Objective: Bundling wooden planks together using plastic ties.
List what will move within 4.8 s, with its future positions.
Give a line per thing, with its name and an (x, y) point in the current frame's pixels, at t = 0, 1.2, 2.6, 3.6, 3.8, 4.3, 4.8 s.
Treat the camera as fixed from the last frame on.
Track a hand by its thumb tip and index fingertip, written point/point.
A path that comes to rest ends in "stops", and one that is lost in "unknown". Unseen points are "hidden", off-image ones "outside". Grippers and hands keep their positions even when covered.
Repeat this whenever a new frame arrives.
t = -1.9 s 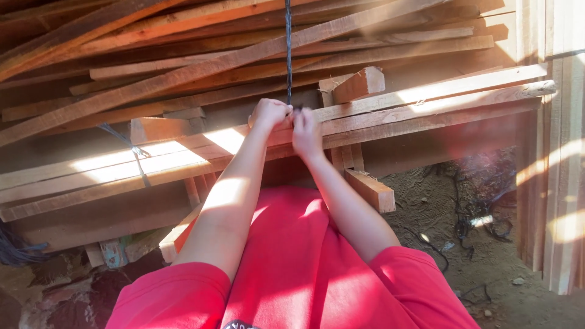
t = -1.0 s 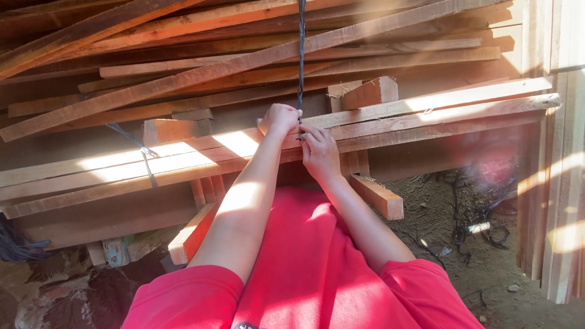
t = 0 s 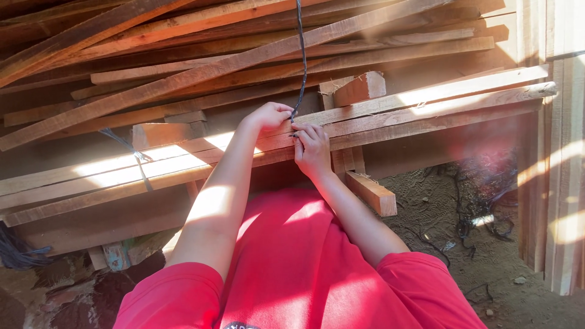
black plastic tie: (294, 111) (292, 107) (288, 95) (286, 94) (291, 100) (295, 104) (298, 107)
left hand: (292, 115)/(295, 114) (295, 114)/(290, 113) (290, 104)/(289, 110) (289, 93)/(293, 99) (286, 112)/(294, 103) (288, 112)/(291, 110) (292, 116)/(293, 115)
right hand: (294, 137)/(293, 139) (292, 138)/(291, 139) (289, 115)/(292, 112) (284, 113)/(288, 108) (289, 108)/(288, 108) (291, 113)/(296, 106) (295, 117)/(291, 112)

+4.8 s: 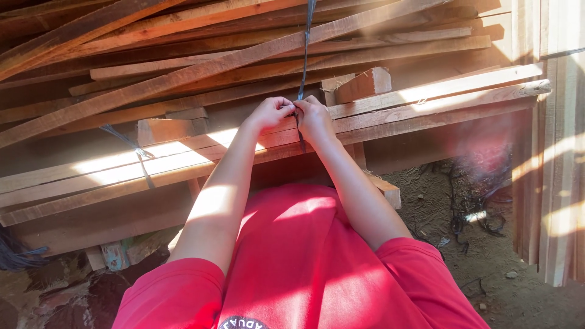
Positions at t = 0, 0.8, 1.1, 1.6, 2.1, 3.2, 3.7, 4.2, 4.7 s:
black plastic tie: (299, 101) (301, 107) (298, 104) (294, 95) (296, 97) (294, 109) stops
left hand: (293, 110)/(294, 109) (298, 106)/(297, 106) (299, 105)/(297, 104) (299, 97)/(298, 106) (295, 90)/(294, 102) (293, 85)/(293, 99) (293, 85)/(292, 100) (294, 85)/(294, 97) (293, 84)/(295, 94)
right hand: (297, 110)/(293, 105) (297, 114)/(303, 113) (300, 110)/(304, 108) (299, 106)/(302, 106) (296, 104)/(300, 111) (296, 122)/(296, 118) (300, 114)/(296, 113) (298, 115)/(296, 112) (298, 123)/(297, 119)

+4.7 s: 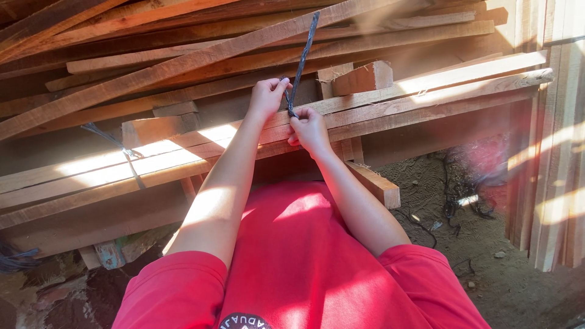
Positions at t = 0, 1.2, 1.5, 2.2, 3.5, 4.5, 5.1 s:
bundle of long wooden planks: (268, 136) (268, 136) (268, 136) (268, 136) (229, 141) (249, 167) (249, 170)
black plastic tie: (292, 110) (289, 107) (289, 103) (288, 119) (308, 175) stops
left hand: (287, 80)/(290, 90) (285, 85)/(287, 95) (287, 83)/(287, 94) (264, 96)/(262, 92) (232, 160)/(237, 162) (231, 175)/(241, 167) (236, 173)/(244, 165)
right hand: (294, 121)/(293, 116) (294, 114)/(288, 120) (295, 108)/(286, 116) (295, 118)/(294, 113) (243, 147)/(252, 124) (262, 186)/(262, 152) (264, 189)/(262, 158)

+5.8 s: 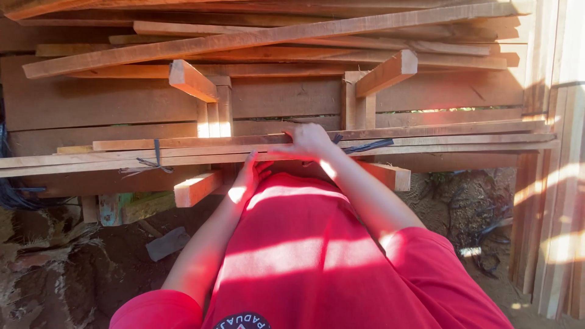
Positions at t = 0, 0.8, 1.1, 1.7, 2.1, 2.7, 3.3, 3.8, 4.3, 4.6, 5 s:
bundle of long wooden planks: (272, 150) (265, 150) (271, 154) (272, 154) (273, 158) (264, 131) (263, 129) (264, 128) (261, 125) stops
black plastic tie: (342, 146) (342, 146) (342, 146) (342, 146) (342, 146) (342, 146) (342, 146) (306, 106) (304, 100) stops
left hand: (253, 150)/(263, 150) (252, 133)/(270, 151) (260, 139)/(272, 158) (256, 140)/(262, 151) (257, 147)/(265, 158) (255, 130)/(254, 145) (247, 122)/(251, 132) (245, 123)/(251, 137) (210, 125)/(225, 134) (209, 125)/(223, 133) (210, 121)/(228, 129)
right hand: (278, 152)/(296, 139) (267, 145)/(285, 136) (273, 149)/(285, 129) (292, 168)/(292, 139) (292, 175)/(291, 138) (283, 125)/(297, 114) (294, 148)/(286, 106) (287, 117)/(300, 114) (295, 117)/(308, 109) stops

